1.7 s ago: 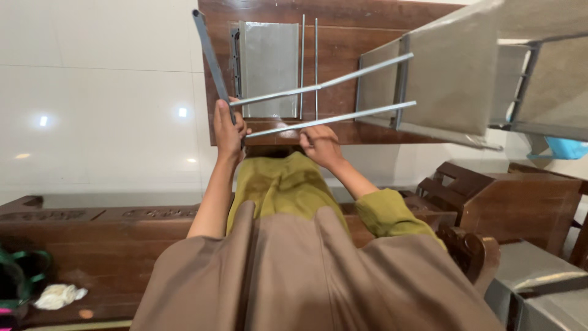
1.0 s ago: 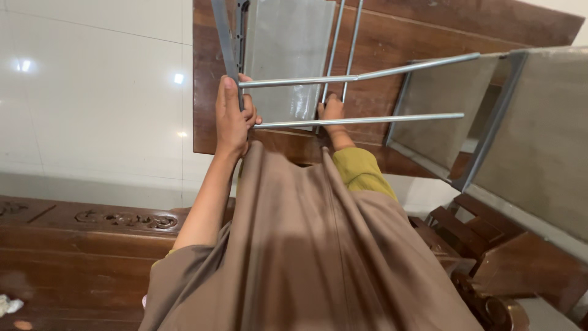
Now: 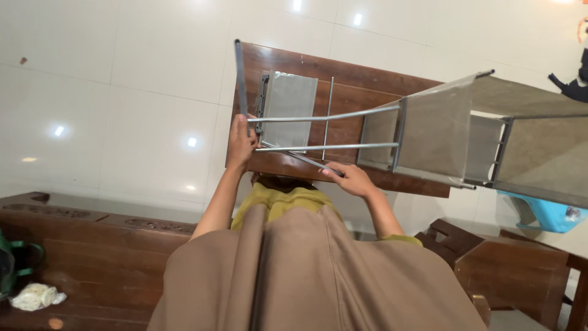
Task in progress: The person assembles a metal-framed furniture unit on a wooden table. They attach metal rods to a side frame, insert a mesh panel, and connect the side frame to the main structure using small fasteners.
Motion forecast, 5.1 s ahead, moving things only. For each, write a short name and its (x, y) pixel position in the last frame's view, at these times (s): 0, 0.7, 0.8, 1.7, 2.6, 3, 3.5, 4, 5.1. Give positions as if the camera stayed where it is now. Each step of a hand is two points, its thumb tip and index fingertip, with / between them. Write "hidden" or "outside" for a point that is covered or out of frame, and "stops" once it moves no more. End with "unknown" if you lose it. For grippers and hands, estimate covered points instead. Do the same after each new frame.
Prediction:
gray plastic side frame with rods: (244, 106) (273, 138) (276, 138) (244, 131) (250, 135) (258, 137) (266, 139) stops
straight metal rod: (301, 158) (301, 93) (303, 96) (329, 142) (338, 151) (340, 159) (349, 161) (353, 153) (354, 155)
left hand: (240, 115)/(254, 121) (265, 147)/(278, 154) (268, 150)/(279, 156) (233, 120)/(251, 122) (243, 123)/(260, 128) (251, 127)/(267, 129) (259, 127)/(275, 132) (259, 127)/(274, 132) (268, 132)/(274, 142)
right hand: (324, 174)/(325, 173) (283, 101)/(291, 83) (281, 100)/(287, 82) (319, 142)/(317, 137) (315, 150)/(323, 144) (305, 151)/(309, 155) (289, 149)/(299, 146) (280, 143)/(293, 141) (300, 150)/(297, 148)

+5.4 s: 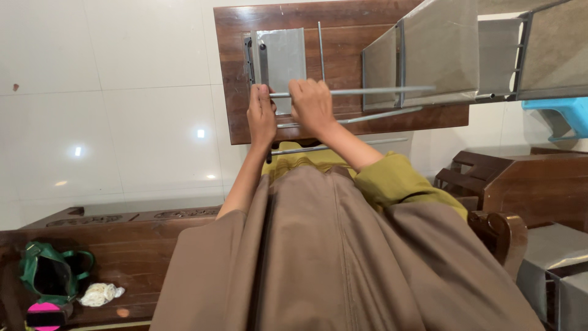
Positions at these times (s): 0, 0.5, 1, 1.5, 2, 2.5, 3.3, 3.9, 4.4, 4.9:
gray plastic side frame with rods: (266, 101) (268, 102) (251, 103) (242, 76) (238, 72) (242, 79) (249, 93) (251, 99) (258, 99) (262, 99)
straight metal rod: (354, 92) (352, 102) (330, 68) (302, 30) (278, 39) (304, 27) (355, 73) (341, 97) stops
straight metal rod: (322, 64) (322, 64) (322, 64) (322, 64) (327, 54) (337, 91) (343, 72) (344, 68) (349, 61) (351, 62)
left hand: (263, 87)/(272, 98) (276, 90)/(271, 103) (251, 87)/(258, 97) (236, 63)/(248, 72) (232, 63)/(243, 69) (233, 69)/(247, 74) (244, 78)/(260, 91) (247, 83)/(260, 100) (255, 83)/(267, 100) (260, 84)/(270, 101)
right hand: (297, 97)/(297, 96) (298, 106)/(296, 106) (352, 80)/(352, 69) (352, 97)/(357, 93) (328, 95)/(334, 94) (340, 97)/(333, 89) (295, 66)/(290, 54) (284, 67)/(282, 59) (285, 65)/(296, 61) (279, 66)/(290, 61)

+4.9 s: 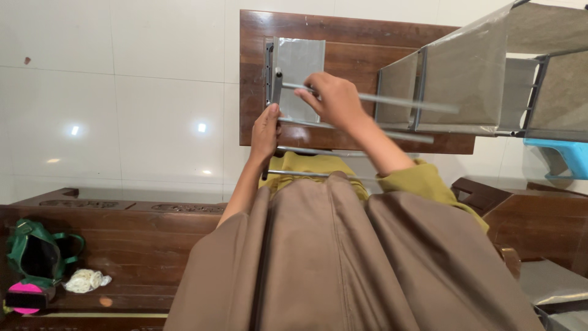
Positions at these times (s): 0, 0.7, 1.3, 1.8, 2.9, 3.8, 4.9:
gray plastic side frame with rods: (273, 120) (273, 118) (248, 119) (290, 134) (309, 126) (311, 118) (307, 120)
straight metal rod: (354, 130) (365, 126) (331, 79) (352, 83) (299, 131) (306, 134) (306, 125)
straight metal rod: (370, 97) (370, 99) (322, 48) (324, 62) (281, 134) (282, 136) (280, 127)
gray fabric shelf panel: (299, 74) (299, 74) (299, 74) (299, 74) (299, 74) (299, 74) (341, 64)
left hand: (273, 105)/(281, 122) (272, 101)/(281, 118) (234, 100)/(252, 111) (270, 117)/(255, 107) (292, 131)/(288, 123) (293, 134)/(287, 119) (289, 130)/(283, 114)
right hand: (295, 92)/(308, 87) (290, 85)/(303, 87) (328, 103)/(337, 98) (342, 112)/(338, 118) (323, 133)/(323, 128) (350, 128)/(349, 125) (360, 90)/(364, 91)

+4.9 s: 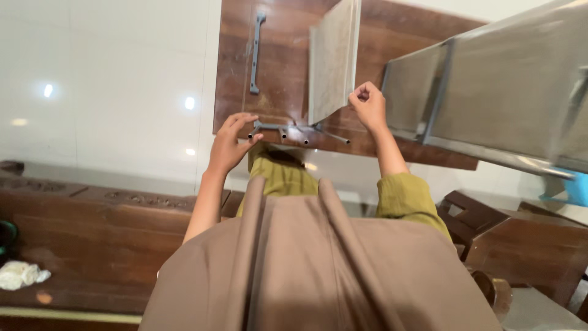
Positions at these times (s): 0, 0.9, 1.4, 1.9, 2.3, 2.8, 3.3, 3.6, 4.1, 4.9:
gray plastic side frame with rods: (285, 128) (290, 149) (290, 134) (292, 133) hidden hidden hidden hidden (309, 141) (282, 124)
straight metal rod: (283, 133) (287, 157) (281, 155) (290, 140) hidden hidden hidden hidden hidden (289, 91)
straight metal rod: (252, 132) (258, 142) (261, 145) (265, 139) hidden hidden hidden hidden hidden hidden
gray fabric shelf panel: (334, 63) (324, 96) (317, 109) (322, 112) (298, 99) (297, 99) (291, 101) (271, 91) (274, 75) outside
left hand: (262, 137)/(256, 118) (269, 143)/(259, 127) (264, 155)/(259, 165) (263, 120)/(276, 135) (239, 108)/(275, 114) (277, 143)/(272, 130) (265, 127)/(268, 125) (260, 124)/(263, 120) (266, 104)/(267, 95) (328, 11)/(326, 13)
right hand: (352, 96)/(357, 97) (348, 117)/(356, 116) (358, 120)/(364, 121) (341, 155)/(329, 122) (326, 156)/(326, 127) (351, 153)/(355, 143) (342, 153)/(355, 135) (314, 190)/(312, 170) (344, 134)/(342, 136) (354, 63)/(360, 54)

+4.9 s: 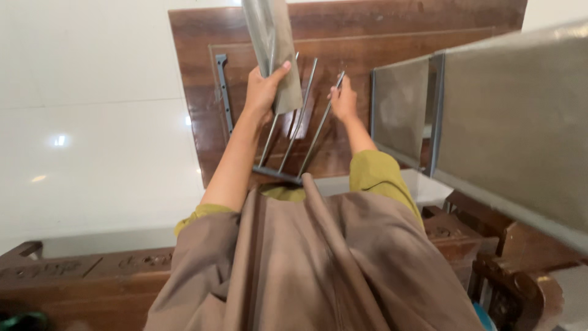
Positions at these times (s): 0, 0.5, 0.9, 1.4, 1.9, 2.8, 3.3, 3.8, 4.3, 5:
gray plastic side frame with rods: (271, 173) hidden hidden hidden (231, 131) hidden hidden hidden hidden hidden
straight metal rod: (270, 136) (267, 107) stops
straight metal rod: hidden (269, 52) (269, 52) (269, 52) (269, 52) (269, 52) (269, 52) (266, 32) (236, 69) (237, 58)
gray fabric shelf panel: (273, 48) (300, 35) (302, 36) (324, 46) (322, 51) (323, 56) (321, 63) (306, 44) (311, 36) (318, 38)
left hand: (288, 66)/(287, 63) (300, 38)/(300, 33) (308, 52)/(303, 33) (318, 58)/(314, 31) (314, 57)/(305, 32) (314, 61)/(308, 39) (311, 79)/(306, 56) (272, 76)/(270, 58) (265, 82)/(249, 66) (250, 85)/(247, 76)
right hand: (334, 87)/(338, 74) (330, 70)/(323, 71) (327, 62)/(321, 57) (331, 64)/(330, 61) (332, 63)/(334, 56) (335, 65)/(336, 61) (322, 85)/(330, 79) (294, 69)/(275, 47) (264, 54)/(265, 47) (271, 48)/(272, 45)

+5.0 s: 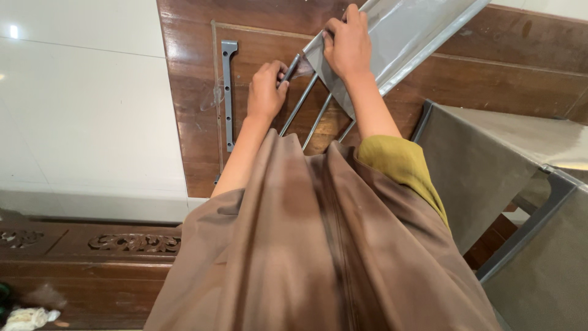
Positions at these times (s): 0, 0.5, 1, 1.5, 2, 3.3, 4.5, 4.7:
gray plastic side frame with rods: hidden hidden hidden (280, 190) (289, 259) (340, 193) (338, 164) (335, 163)
straight metal rod: (300, 104) (300, 104) (300, 104) (296, 139) (301, 223) (331, 186) (326, 168) (324, 170)
straight metal rod: (285, 78) (284, 84) (284, 88) (264, 154) (266, 248) hidden (296, 184) (293, 185)
gray fabric shelf panel: (395, 41) (388, 45) (367, 55) (376, 69) (410, 172) (379, 197) (347, 175) (343, 177)
left hand: (286, 83)/(284, 72) (290, 87)/(287, 72) (296, 76)/(294, 68) (295, 102)/(291, 90) (278, 213)/(281, 204) (295, 200)/(309, 192) (291, 174)/(306, 166) (292, 177)/(306, 164)
right hand: (325, 35)/(328, 33) (312, 48)/(314, 43) (382, 94)/(394, 93) (377, 108)/(379, 110) (388, 208)/(397, 215) (381, 188)/(387, 184) (375, 173)/(376, 169) (374, 173)/(376, 167)

